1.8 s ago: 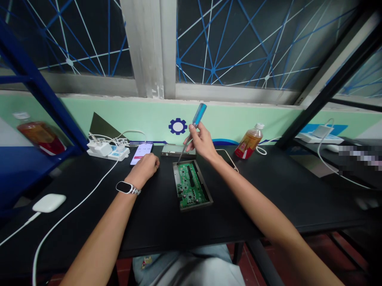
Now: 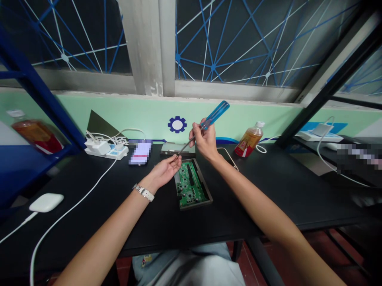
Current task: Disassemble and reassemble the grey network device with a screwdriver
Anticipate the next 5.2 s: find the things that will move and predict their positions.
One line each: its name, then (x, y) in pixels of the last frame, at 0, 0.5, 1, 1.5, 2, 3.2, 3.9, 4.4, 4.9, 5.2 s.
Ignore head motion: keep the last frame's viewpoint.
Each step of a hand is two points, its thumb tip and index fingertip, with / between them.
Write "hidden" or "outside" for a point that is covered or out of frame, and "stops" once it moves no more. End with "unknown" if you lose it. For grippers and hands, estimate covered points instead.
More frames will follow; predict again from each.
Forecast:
blue-handled screwdriver: (204, 126) (196, 130) (196, 133) (193, 134) (189, 134) (193, 134) (195, 133) (193, 134) stops
left hand: (177, 157)/(177, 156) (179, 161)/(183, 158) (176, 162)/(182, 161) (188, 159)/(189, 155) (194, 155)/(192, 156) (196, 155)/(194, 156) (197, 156)/(191, 153) (194, 155)/(193, 155) stops
right hand: (194, 124)/(197, 122) (191, 131)/(192, 126) (191, 135)/(192, 127) (190, 137)/(189, 131) (184, 144)/(186, 145) (185, 145)/(190, 148) (187, 145)/(193, 148) (187, 145)/(187, 143) (187, 145)/(191, 145) (191, 137)/(189, 140)

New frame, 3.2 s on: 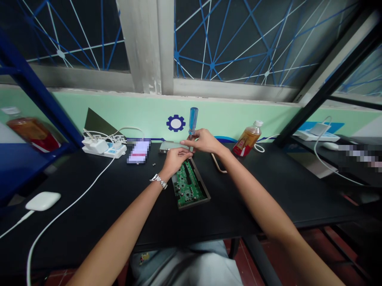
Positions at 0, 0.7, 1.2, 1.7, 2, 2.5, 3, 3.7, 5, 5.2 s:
blue-handled screwdriver: (192, 133) (194, 132) (191, 132) (191, 132) (190, 133) (192, 134) (193, 133) (187, 129) (177, 132) (177, 132)
grey network device chassis with green circuit board: (189, 184) (189, 184) (189, 184) (189, 184) (189, 184) (188, 184) (179, 181) (183, 183) stops
left hand: (194, 154)/(192, 155) (195, 154)/(190, 152) (193, 154)/(192, 154) (191, 153)/(194, 154) (191, 153)/(194, 154) (192, 154)/(195, 154) (181, 158)/(183, 159) (177, 158)/(180, 153) (178, 157)/(179, 158) (177, 157)/(178, 158)
right hand: (183, 143)/(189, 147) (185, 144)/(191, 147) (186, 144)/(185, 142) (185, 144)/(189, 144) (189, 136)/(187, 139) (186, 137)/(193, 140) (186, 136)/(199, 140) (182, 130)/(182, 133) (171, 135)/(175, 138) (171, 135)/(174, 138)

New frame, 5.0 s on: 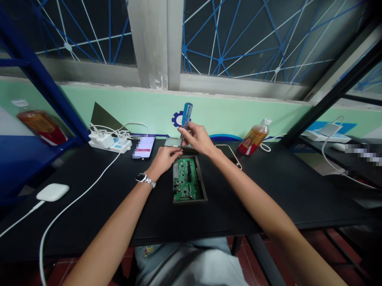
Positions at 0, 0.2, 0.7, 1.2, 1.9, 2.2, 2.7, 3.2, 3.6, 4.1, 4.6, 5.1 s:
blue-handled screwdriver: (184, 128) (184, 128) (182, 129) (182, 129) (182, 130) (187, 125) (221, 139) (223, 142) stops
grey network device chassis with green circuit board: (189, 179) (188, 179) (188, 179) (188, 179) (186, 180) (186, 180) (188, 186) (187, 191) (188, 194) (187, 192) (185, 189) (185, 188)
left hand: (184, 154)/(185, 155) (183, 153)/(184, 155) (182, 153)/(184, 156) (182, 153)/(185, 156) (177, 155)/(180, 158) (177, 156)/(179, 158) (195, 179)/(195, 160) (198, 180)/(192, 172) (196, 172)/(194, 173) (192, 167)/(189, 169) (189, 164)/(186, 166) (188, 165)/(185, 166)
right hand: (179, 131)/(182, 134) (179, 130)/(181, 134) (176, 131)/(182, 135) (177, 130)/(188, 136) (178, 131)/(187, 138) (185, 125)/(188, 132) (227, 130)/(217, 136) (226, 135)/(218, 140) stops

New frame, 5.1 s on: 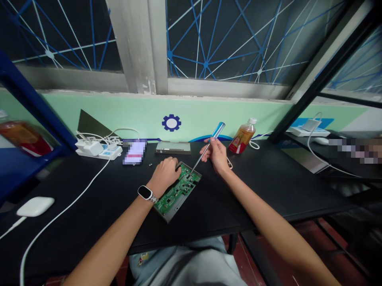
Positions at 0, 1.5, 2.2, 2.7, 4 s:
grey network device chassis with green circuit board: (177, 191) (177, 183) stops
left hand: (179, 167)/(177, 168) (158, 156)/(157, 157) (164, 153)/(164, 155) (175, 152)/(176, 153) (170, 150)/(171, 150)

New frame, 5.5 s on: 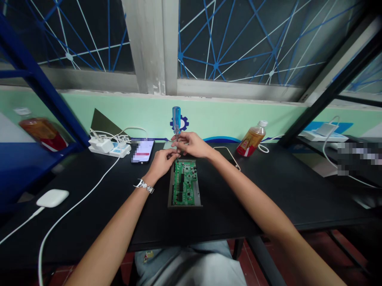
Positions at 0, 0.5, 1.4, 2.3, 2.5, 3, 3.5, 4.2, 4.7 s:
right hand: (175, 144)/(174, 143) (176, 144)/(180, 144) (176, 144)/(177, 145) (176, 143)/(173, 143) (176, 143)/(177, 145) (173, 140)/(180, 140) (175, 141)/(178, 144) (176, 136)/(182, 136) (174, 135)/(185, 135)

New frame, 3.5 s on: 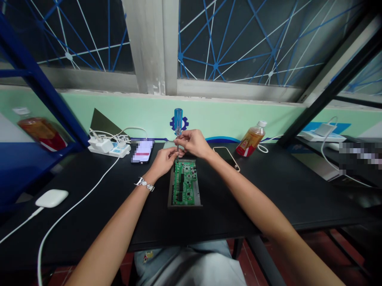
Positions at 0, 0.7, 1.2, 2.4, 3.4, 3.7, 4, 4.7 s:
blue-handled screwdriver: (178, 133) (180, 134) (179, 134) (216, 144) (219, 144) (219, 144) (220, 143) (202, 122)
left hand: (182, 152)/(185, 154) (183, 154)/(185, 153) (181, 156)/(183, 156) (156, 163)/(160, 163) (179, 156)/(180, 151) (179, 155)/(179, 150) (179, 154)/(178, 150) (181, 158)/(185, 153)
right hand: (174, 141)/(178, 144) (175, 137)/(182, 136) (174, 135)/(185, 135) (209, 142)/(217, 141) (215, 141)/(221, 142) (216, 141)/(221, 142) (216, 141)/(220, 141) (196, 127)/(198, 126)

